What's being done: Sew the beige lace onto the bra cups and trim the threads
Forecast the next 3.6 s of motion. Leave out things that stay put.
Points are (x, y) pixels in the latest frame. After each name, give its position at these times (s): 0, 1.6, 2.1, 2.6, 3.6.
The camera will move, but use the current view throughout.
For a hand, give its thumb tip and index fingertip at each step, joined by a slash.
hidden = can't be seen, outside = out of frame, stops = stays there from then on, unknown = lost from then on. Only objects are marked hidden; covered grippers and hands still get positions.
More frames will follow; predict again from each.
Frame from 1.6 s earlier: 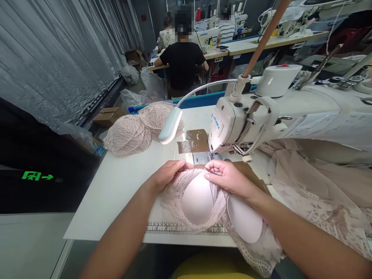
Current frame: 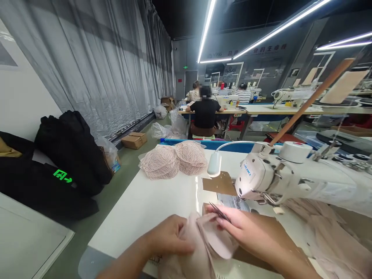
small metal thread snips: (219, 212) outside outside outside hidden
beige lace bra with sheer fabric: (334, 244) outside outside outside hidden
right hand: (218, 214)/(208, 208) outside/(365, 269) (369, 278)/outside outside unknown

